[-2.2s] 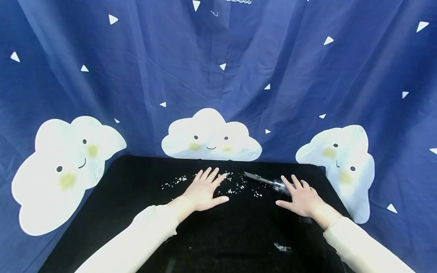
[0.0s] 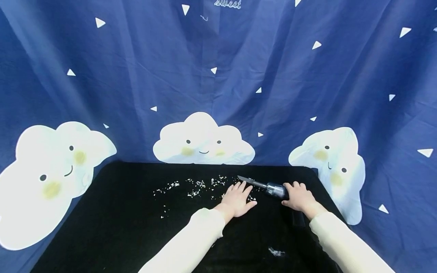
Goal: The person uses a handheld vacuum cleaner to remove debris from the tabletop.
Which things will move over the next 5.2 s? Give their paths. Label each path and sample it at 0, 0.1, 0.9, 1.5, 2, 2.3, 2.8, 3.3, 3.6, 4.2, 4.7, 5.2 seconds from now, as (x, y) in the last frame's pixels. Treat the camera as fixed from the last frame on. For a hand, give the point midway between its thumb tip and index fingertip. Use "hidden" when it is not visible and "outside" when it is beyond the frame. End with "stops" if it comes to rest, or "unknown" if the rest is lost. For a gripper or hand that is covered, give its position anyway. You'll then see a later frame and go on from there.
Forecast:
black handheld vacuum cleaner: (279, 190) (279, 191) (278, 194) (273, 197) (278, 198) (277, 193) (279, 183) (279, 184) (279, 184) (282, 182) stops
left hand: (252, 195) (253, 195) (254, 196) (248, 199) (248, 202) (246, 200) (245, 193) (248, 190) (252, 194) (260, 186) stops
right hand: (283, 195) (283, 195) (281, 198) (275, 200) (286, 203) (282, 203) (280, 196) (281, 199) (280, 201) (285, 199) stops

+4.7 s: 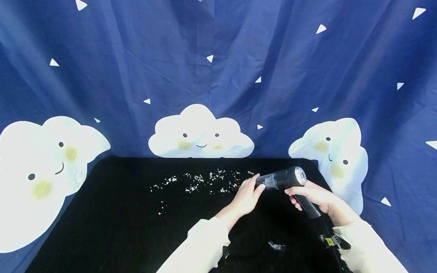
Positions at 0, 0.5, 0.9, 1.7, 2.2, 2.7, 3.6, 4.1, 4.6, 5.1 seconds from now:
black handheld vacuum cleaner: (284, 179) (284, 179) (281, 179) (272, 171) (273, 169) (276, 168) (280, 169) stops
right hand: (286, 195) (287, 195) (282, 194) (274, 186) (276, 183) (278, 182) (284, 182) stops

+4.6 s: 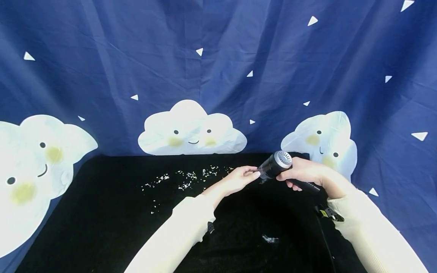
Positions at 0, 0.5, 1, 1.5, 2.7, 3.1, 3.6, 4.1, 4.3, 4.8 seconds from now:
black handheld vacuum cleaner: (274, 165) (274, 164) (276, 166) (276, 166) (271, 164) (267, 164) (265, 162) stops
left hand: (259, 173) (260, 171) (262, 172) (261, 173) (256, 167) (255, 165) (255, 162) (255, 159) (255, 159) (259, 161)

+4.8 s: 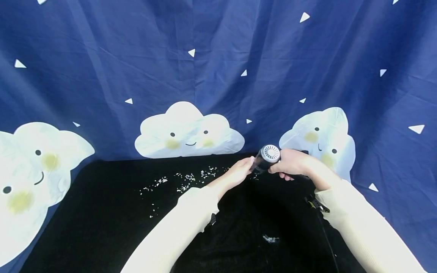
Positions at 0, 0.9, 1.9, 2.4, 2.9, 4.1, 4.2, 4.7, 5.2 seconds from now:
left hand: (256, 160) (255, 157) (256, 158) (260, 160) (263, 162) (251, 150) stops
right hand: (274, 174) (272, 172) (273, 172) (277, 174) (281, 176) (268, 167) stops

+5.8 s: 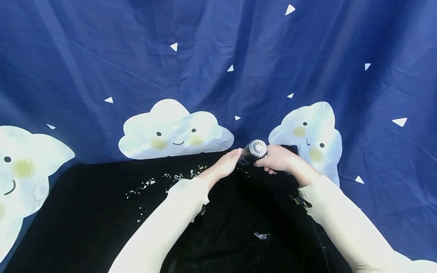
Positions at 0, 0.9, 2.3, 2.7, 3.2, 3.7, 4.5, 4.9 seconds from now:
black handheld vacuum cleaner: (252, 153) (256, 154) (258, 155) (257, 155) (259, 155) (261, 156) (264, 157) (268, 159)
left hand: (242, 149) (246, 149) (247, 152) (246, 151) (249, 152) (250, 154) (254, 155) (256, 157)
right hand: (258, 167) (263, 167) (264, 169) (264, 169) (266, 169) (267, 171) (271, 172) (275, 174)

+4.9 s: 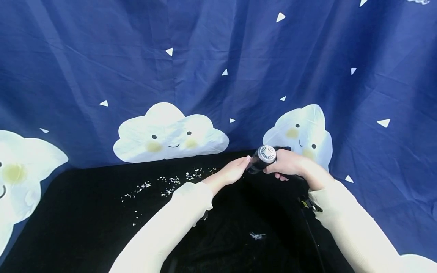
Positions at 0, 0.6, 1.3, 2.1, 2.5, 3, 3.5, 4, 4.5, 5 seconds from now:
black handheld vacuum cleaner: (262, 159) (263, 159) (263, 160) (250, 159) (247, 160) (244, 161) (243, 161) (242, 161) (246, 162) (246, 163)
left hand: (250, 158) (251, 158) (251, 158) (239, 157) (235, 159) (232, 161) (229, 161) (228, 161) (232, 163) (231, 164)
right hand: (268, 174) (270, 174) (270, 175) (253, 174) (249, 174) (246, 175) (243, 175) (243, 176) (249, 177) (248, 179)

